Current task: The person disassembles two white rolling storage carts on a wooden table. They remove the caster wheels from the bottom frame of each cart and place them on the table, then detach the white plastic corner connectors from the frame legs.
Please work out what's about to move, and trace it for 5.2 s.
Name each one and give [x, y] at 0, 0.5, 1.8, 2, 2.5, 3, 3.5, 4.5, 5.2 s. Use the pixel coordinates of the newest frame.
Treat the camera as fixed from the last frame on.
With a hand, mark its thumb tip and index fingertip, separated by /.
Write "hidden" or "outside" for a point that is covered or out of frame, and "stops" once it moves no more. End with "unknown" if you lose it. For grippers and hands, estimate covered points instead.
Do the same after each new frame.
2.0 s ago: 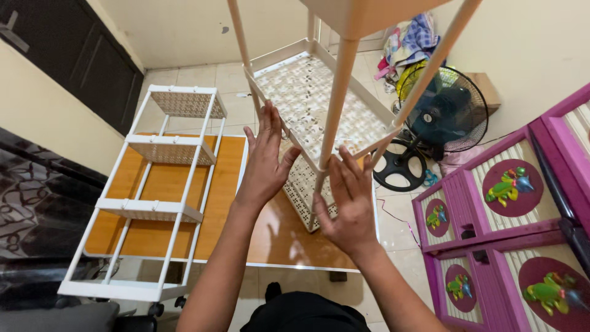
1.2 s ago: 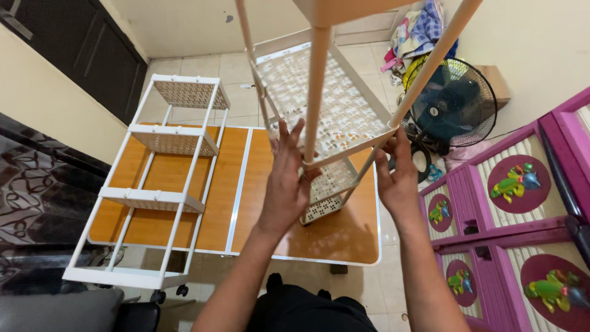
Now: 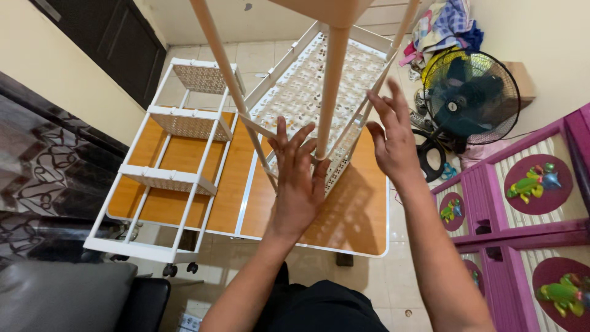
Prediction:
white four-tier rolling cart: [321, 111] [336, 112] [340, 98] [339, 95] [338, 91] [334, 93] [334, 94] [336, 102] [335, 102]
left hand: [326, 159]/[317, 141] [290, 157]/[292, 140] [344, 138]/[337, 100] [343, 131]/[330, 90] [341, 144]/[332, 102] [360, 145]/[350, 132] [295, 130]/[285, 94] [326, 165]/[289, 133] [286, 139]/[250, 104]
right hand: [369, 126]/[370, 94] [361, 133]/[367, 115] [395, 148]/[431, 112] [383, 157]/[418, 119] [358, 169]/[376, 137] [394, 128]/[401, 107] [370, 150]/[374, 136] [410, 129]/[413, 119] [391, 140]/[394, 134]

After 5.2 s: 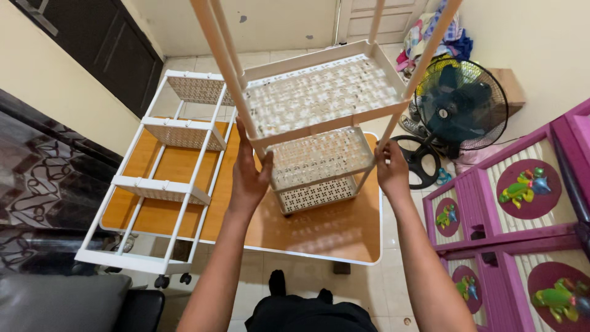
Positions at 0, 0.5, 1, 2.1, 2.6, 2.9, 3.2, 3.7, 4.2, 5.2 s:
white four-tier rolling cart: [320, 115] [321, 126] [325, 129] [323, 164] [322, 170] [323, 168] [323, 165] [325, 168] [322, 161] [315, 157]
left hand: [272, 152]/[237, 119] [260, 164]/[244, 144] [270, 193]/[262, 174] [277, 192]/[271, 176] [279, 190]/[274, 175] [280, 182]/[275, 169] [281, 182]/[278, 168] [283, 185]/[276, 174] [272, 224]/[268, 216] [231, 262]/[232, 251]
right hand: [376, 150]/[379, 144] [367, 188]/[370, 179] [360, 201]/[370, 184] [361, 197]/[371, 186] [358, 194]/[366, 183] [358, 187]/[367, 177] [358, 185]/[366, 176] [358, 190]/[369, 179] [351, 223]/[367, 204] [296, 254]/[301, 236]

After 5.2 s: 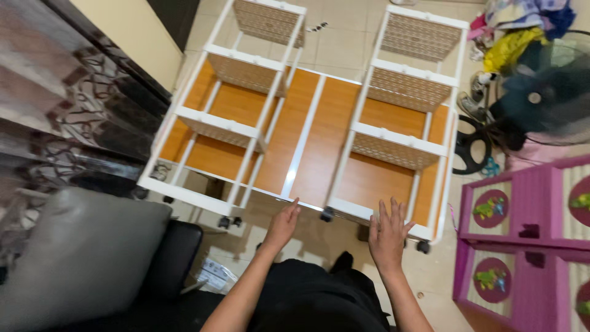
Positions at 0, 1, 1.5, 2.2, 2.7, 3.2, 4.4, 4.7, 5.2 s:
white four-tier rolling cart: [403, 120] [403, 120] [403, 120] [403, 120] [403, 120] [403, 120] [387, 122] [390, 118] [416, 123]
white four-tier rolling cart: [232, 103] [232, 103] [236, 99] [264, 96] [287, 92] [286, 93] [275, 94] stops
left hand: [298, 210]/[297, 199] [162, 171]/[159, 156] [149, 165]/[136, 150] [177, 156]/[181, 147] [214, 154]/[217, 150] [218, 159]/[221, 152] [291, 172]/[298, 155] [315, 175]/[318, 155] [365, 199]/[360, 173]
right hand: [373, 218]/[381, 202] [229, 179]/[232, 160] [235, 177]/[246, 159] [258, 172]/[274, 163] [296, 167]/[310, 160] [300, 170]/[313, 159] [317, 174]/[331, 163] [346, 182]/[360, 170] [430, 207]/[437, 190]

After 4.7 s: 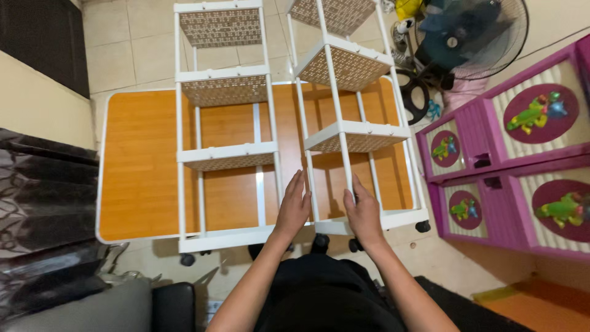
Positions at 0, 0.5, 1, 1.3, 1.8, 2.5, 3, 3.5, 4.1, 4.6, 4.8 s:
white four-tier rolling cart: [352, 106] [387, 103] [400, 101] [398, 102] [407, 98] [389, 102] stops
white four-tier rolling cart: [227, 125] [227, 125] [227, 125] [227, 125] [227, 125] [227, 125] [227, 125] [236, 119] [259, 116] [286, 107] [285, 107]
left hand: [309, 192]/[303, 171] [364, 195]/[347, 170] [395, 188]/[378, 156] [400, 186]/[383, 154] [401, 183]/[385, 152] [301, 197]/[291, 177] [203, 223]/[191, 204] [207, 212]/[199, 194] [222, 202]/[220, 187] [253, 185]/[249, 171] [251, 186]/[249, 171]
right hand: [346, 191]/[352, 173] [430, 184]/[429, 164] [452, 177]/[448, 161] [453, 176]/[447, 162] [460, 173]/[453, 162] [373, 170]/[368, 157] [289, 200]/[286, 185] [295, 199]/[305, 182] [316, 195]/[322, 185] [341, 180]/[346, 170] [341, 180]/[346, 170]

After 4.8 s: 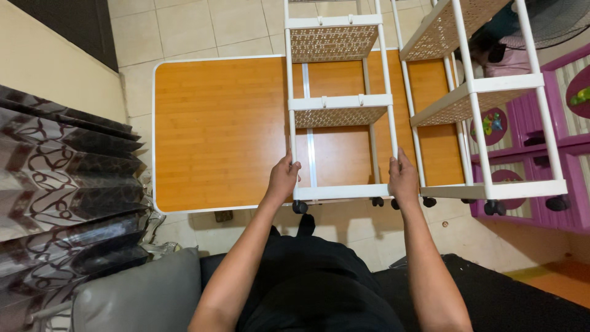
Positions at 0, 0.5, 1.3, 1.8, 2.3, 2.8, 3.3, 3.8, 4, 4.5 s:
black caster wheel: [300, 207] [300, 207] [300, 207] [297, 221] [298, 222] [301, 223] [298, 221] stops
left hand: [298, 164]/[293, 148] [303, 167]/[300, 153] [300, 207]/[298, 187] [294, 210]/[294, 205] [288, 207]/[303, 196] [291, 205]/[303, 198] [290, 206]/[304, 199] [291, 205]/[304, 199] [291, 206]/[306, 196] [292, 202]/[308, 193]
right hand: [393, 159]/[398, 148] [393, 162]/[399, 150] [356, 209]/[357, 199] [308, 226]/[314, 215] [290, 215]/[301, 214] [296, 212]/[303, 214] stops

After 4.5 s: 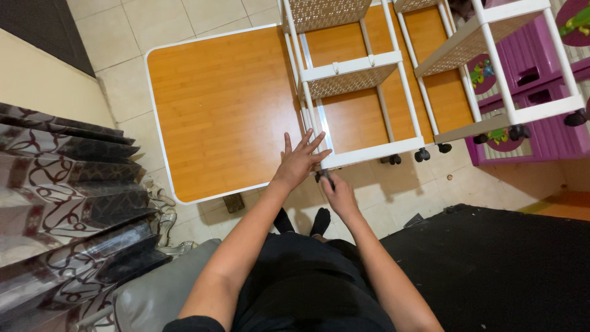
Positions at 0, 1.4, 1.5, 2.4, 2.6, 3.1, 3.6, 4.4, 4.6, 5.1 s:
black caster wheel: [327, 178] [257, 183] [251, 183] [166, 106] [156, 83] [151, 66] [152, 65] [133, 50] stops
left hand: [315, 166]/[330, 153] [256, 192]/[248, 179] [251, 191]/[243, 179] [168, 114]/[158, 103] [157, 97]/[146, 79] [152, 82]/[143, 64] [152, 82]/[139, 60] [176, 123]/[166, 106] [194, 129]/[189, 112] [285, 152]/[287, 133]
right hand: [322, 179]/[325, 176] [267, 188]/[263, 177] [259, 187]/[255, 176] [175, 110]/[169, 100] [164, 87]/[158, 77] [154, 69]/[151, 61] [154, 69]/[154, 59] [174, 106]/[173, 95] [201, 121]/[198, 110] [329, 152]/[326, 145]

